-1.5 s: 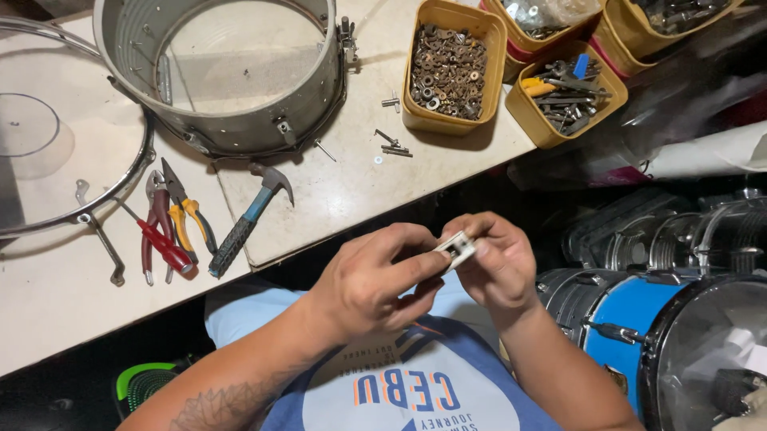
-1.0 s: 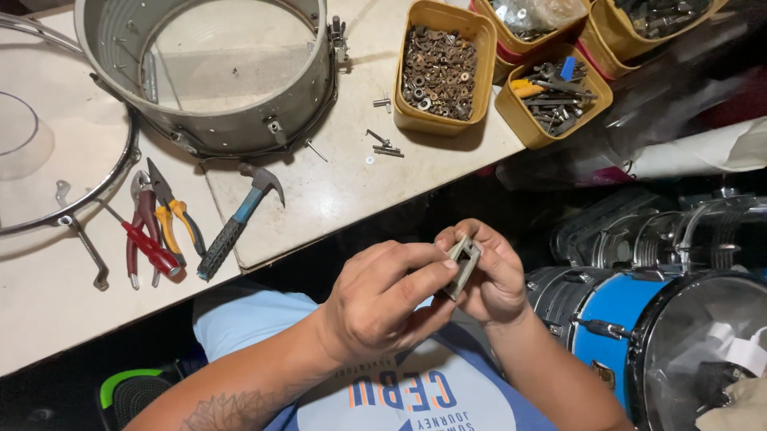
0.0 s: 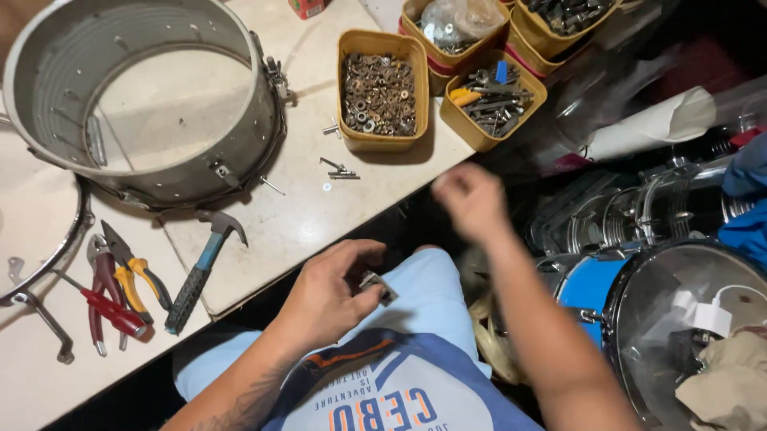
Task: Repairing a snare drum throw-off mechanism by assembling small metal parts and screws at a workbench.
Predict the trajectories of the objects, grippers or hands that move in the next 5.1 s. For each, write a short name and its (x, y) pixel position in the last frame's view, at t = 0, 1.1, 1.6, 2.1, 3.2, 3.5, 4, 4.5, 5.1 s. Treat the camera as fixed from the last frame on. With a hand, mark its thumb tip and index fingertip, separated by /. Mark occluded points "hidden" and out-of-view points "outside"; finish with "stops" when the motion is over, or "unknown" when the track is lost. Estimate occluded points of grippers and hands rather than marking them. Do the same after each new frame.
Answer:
rectangular metal casing with spring: (376, 287) (336, 263) (347, 274) (353, 249) (393, 267) (429, 275) (496, 293) (501, 310) (489, 311)
thin metal drill bit: hidden hidden (358, 283) (313, 274) (363, 274) (379, 294) (412, 293) (441, 295) (448, 305)
left hand: (381, 289)/(384, 249) (333, 264)/(314, 226) (345, 274)/(344, 253) (298, 238)/(306, 234) (356, 281)/(366, 268) (372, 302)/(370, 293) (400, 299)/(406, 295) (420, 300)/(430, 293) (427, 313)/(438, 301)
right hand: (437, 184)/(440, 180) (395, 238)/(380, 239) (353, 274)/(351, 281) (354, 278)/(351, 262) (403, 282)/(387, 223) (443, 293)/(432, 237) (506, 319)/(516, 258) (502, 337)/(530, 297) (493, 330)/(515, 300)

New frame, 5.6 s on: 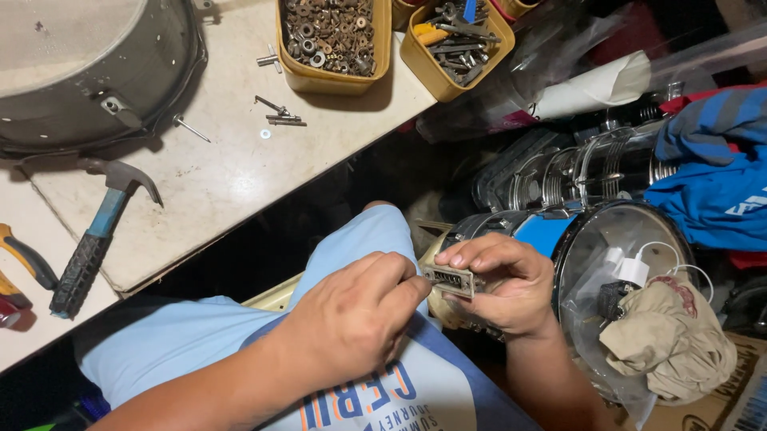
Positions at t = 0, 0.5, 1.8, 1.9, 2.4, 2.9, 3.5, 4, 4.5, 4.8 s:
rectangular metal casing with spring: (448, 280) (449, 271) (437, 265) (436, 265) (435, 266) (431, 269) (423, 284) (436, 287) (457, 269) (459, 271)
thin metal drill bit: hidden hidden hidden hidden hidden hidden hidden (385, 258) (406, 265) (412, 270)
left hand: (401, 304)/(421, 283) (416, 293)/(427, 281) (407, 284)/(414, 273) (405, 283)/(412, 273) (416, 290)/(407, 288) (417, 290)/(404, 295) (408, 297)/(414, 281) (355, 261)/(372, 257) (373, 265)/(391, 262) (380, 269)/(392, 269)
right hand: (455, 302)/(477, 271) (456, 293)/(480, 263) (450, 291)/(475, 259) (450, 291)/(472, 259) (451, 292)/(471, 254) (449, 290)/(470, 248) (448, 294)/(462, 256) (455, 312)/(478, 259) (481, 285)/(486, 234) (485, 285)/(479, 237)

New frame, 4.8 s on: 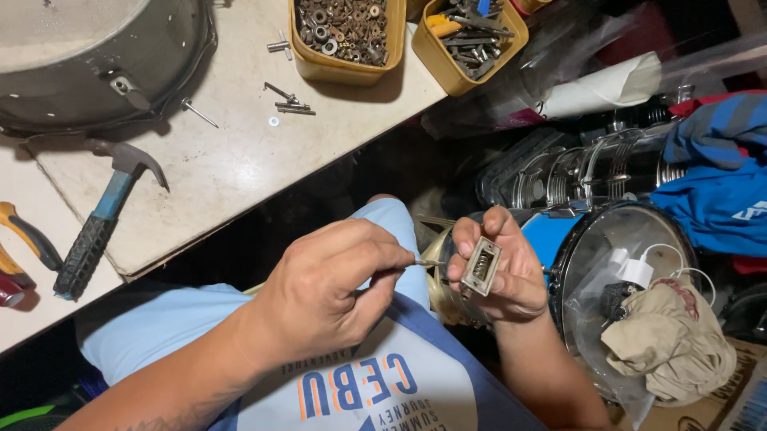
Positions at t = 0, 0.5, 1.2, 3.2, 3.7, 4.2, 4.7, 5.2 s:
rectangular metal casing with spring: (482, 266) (475, 273) (430, 222) (223, 170) stops
beige cloth rag: (663, 338) (663, 338) (663, 338) hidden (421, 173) (429, 190) hidden hidden
left hand: (395, 262)/(407, 262) (432, 297)/(454, 271) (367, 201)/(379, 185) (512, 283)/(518, 187) (439, 165)/(423, 156) (433, 223)/(425, 171) (182, 216)/(173, 198) (55, 239)/(37, 230)
right hand: (496, 282)/(491, 233) (489, 289)/(485, 236) (432, 231)/(443, 196) unknown

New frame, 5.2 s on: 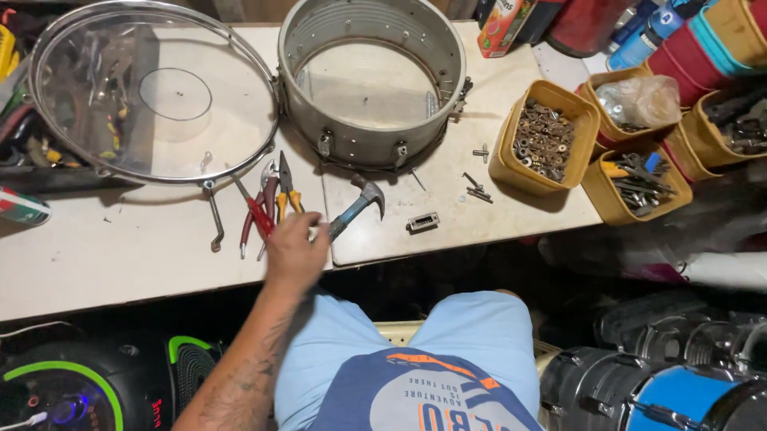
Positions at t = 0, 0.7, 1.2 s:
rectangular metal casing with spring: (423, 223) (418, 227) (441, 224)
small white and green bottle with red cap: (20, 206) (20, 206) outside
left hand: (327, 227)/(324, 219) (298, 273)/(292, 265) (33, 199)/outside

